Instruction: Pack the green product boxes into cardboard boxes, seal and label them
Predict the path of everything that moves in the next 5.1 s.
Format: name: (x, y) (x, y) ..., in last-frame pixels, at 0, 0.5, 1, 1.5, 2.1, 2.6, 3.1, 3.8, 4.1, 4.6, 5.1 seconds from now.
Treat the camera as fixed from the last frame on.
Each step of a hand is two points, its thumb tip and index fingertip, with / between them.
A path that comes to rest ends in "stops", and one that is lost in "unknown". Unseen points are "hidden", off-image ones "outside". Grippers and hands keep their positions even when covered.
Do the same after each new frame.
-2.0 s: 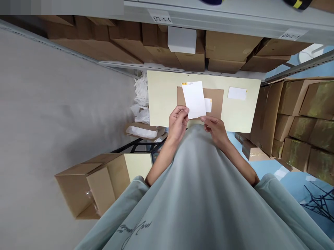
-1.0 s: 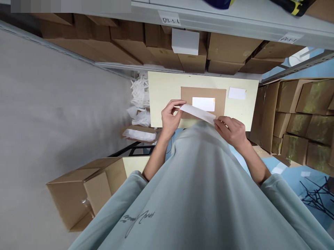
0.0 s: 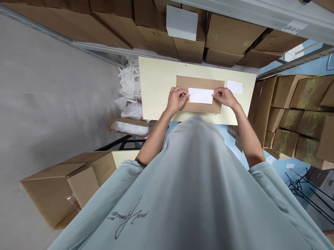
white shipping label: (201, 96) (201, 96) (200, 96) (200, 93) (199, 96) (198, 97) (200, 89) (217, 119) (224, 131) (233, 147) hidden
small taped cardboard box: (200, 95) (200, 95) (200, 95) (200, 95) (200, 95) (200, 95) (201, 93) (204, 110) (205, 115) (224, 155) (245, 168)
left hand: (193, 94)/(188, 97) (193, 95)/(188, 98) (196, 98)/(188, 99) (206, 103)/(204, 93) (201, 105)/(202, 93) (183, 105)/(174, 92) (185, 103)/(182, 102) (189, 109)/(185, 111) (187, 117)/(183, 113) (212, 149)/(212, 147) (244, 172)/(240, 167)
right hand: (210, 96)/(214, 97) (212, 96)/(213, 98) (206, 98)/(211, 97) (201, 100)/(200, 90) (205, 100)/(204, 89) (215, 105)/(223, 93) (217, 109)/(218, 99) (223, 109)/(221, 109) (226, 116)/(224, 111) (238, 169)/(236, 159) (255, 177)/(256, 174)

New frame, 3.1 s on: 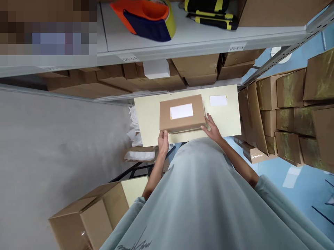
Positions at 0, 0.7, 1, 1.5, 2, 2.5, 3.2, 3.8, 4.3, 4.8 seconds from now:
white shipping label: (182, 111) (205, 135) (215, 145) (230, 161) hidden hidden hidden hidden hidden hidden
small taped cardboard box: (182, 115) (191, 129) (192, 134) (223, 171) (256, 182) (274, 159) (274, 155) stops
left hand: (168, 128)/(169, 126) (175, 131)/(174, 133) (174, 139)/(172, 135) (208, 165)/(208, 163) (252, 188)/(247, 182) (273, 168)/(270, 168) (260, 171)/(256, 167) (223, 191)/(222, 183) (253, 181)/(250, 175) (265, 166)/(257, 157)
right hand: (200, 126)/(202, 115) (208, 124)/(209, 124) (211, 131)/(211, 125) (240, 185)/(238, 174) (271, 192)/(272, 187) (284, 161)/(290, 156) (277, 169)/(276, 163) (228, 179)/(225, 174) (275, 185)/(273, 182) (282, 163)/(281, 163)

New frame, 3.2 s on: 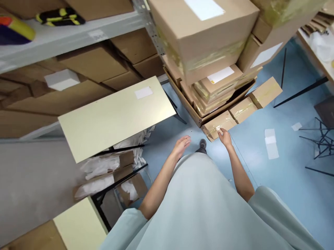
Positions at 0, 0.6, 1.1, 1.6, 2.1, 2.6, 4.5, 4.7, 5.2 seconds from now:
small taped cardboard box: (219, 125) (219, 125) (219, 125) (219, 125) (215, 126) (214, 126) (253, 132) (254, 125) (250, 116)
small taped cardboard box: hidden hidden hidden hidden hidden hidden (249, 122) (250, 116) (248, 108)
left hand: (190, 138)/(190, 136) (133, 166)/(138, 159) (186, 150)/(185, 146) (210, 135)/(204, 133) unknown
right hand: (218, 132)/(218, 128) (155, 158)/(155, 155) (213, 146)/(215, 145) (231, 128)/(232, 129) (228, 127)/(227, 126) unknown

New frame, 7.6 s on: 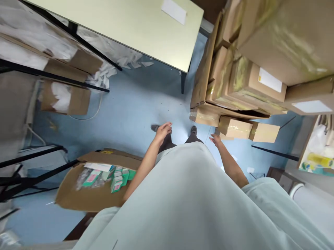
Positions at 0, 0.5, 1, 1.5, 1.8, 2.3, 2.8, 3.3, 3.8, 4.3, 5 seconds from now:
green product box: hidden hidden hidden (126, 191) (126, 191) (126, 191) (126, 191) (128, 193) (126, 198) (97, 202) outside
left hand: (172, 124)/(172, 123) outside/(7, 111) outside outside outside outside/(77, 244) (115, 201)/(124, 202) (128, 190)/(132, 193) (129, 194)/(132, 198) unknown
right hand: (211, 133)/(212, 133) (117, 94)/(131, 96) unknown

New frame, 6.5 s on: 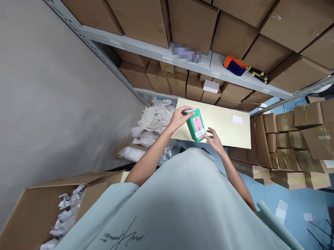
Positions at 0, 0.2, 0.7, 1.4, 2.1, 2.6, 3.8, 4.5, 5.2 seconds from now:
green product box: (196, 125) (199, 117) (204, 109) (215, 103) (217, 104) (218, 102) (198, 97) (198, 104) (201, 104)
left hand: (194, 113)/(193, 110) (198, 104)/(196, 101) (197, 124)/(197, 122) (210, 113)/(203, 112) (218, 115)/(210, 114) (217, 114)/(210, 112) (199, 111)/(190, 108) (196, 114)/(196, 113) (201, 119)/(193, 111)
right hand: (203, 134)/(206, 128) (198, 132)/(206, 122) (204, 122)/(204, 120) (216, 102)/(221, 96) (216, 105)/(222, 98) (220, 104)/(222, 98) (201, 99)/(212, 90) (199, 105)/(207, 97) (201, 102)/(211, 91)

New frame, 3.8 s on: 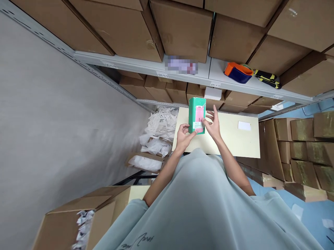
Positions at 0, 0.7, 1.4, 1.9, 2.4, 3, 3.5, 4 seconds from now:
green product box: (197, 115) (197, 122) (201, 122) (198, 131) (197, 133) (185, 123) (183, 120) (183, 120)
left hand: (198, 131)/(189, 126) (195, 136)/(196, 131) (202, 138)/(192, 129) (185, 129)/(189, 129) unknown
right hand: (200, 118)/(213, 104) (198, 124)/(208, 111) (200, 121)/(211, 106) (198, 140)/(200, 131) (197, 143)/(196, 133) (185, 119)/(187, 112) (192, 113)/(194, 111) (208, 117)/(210, 112)

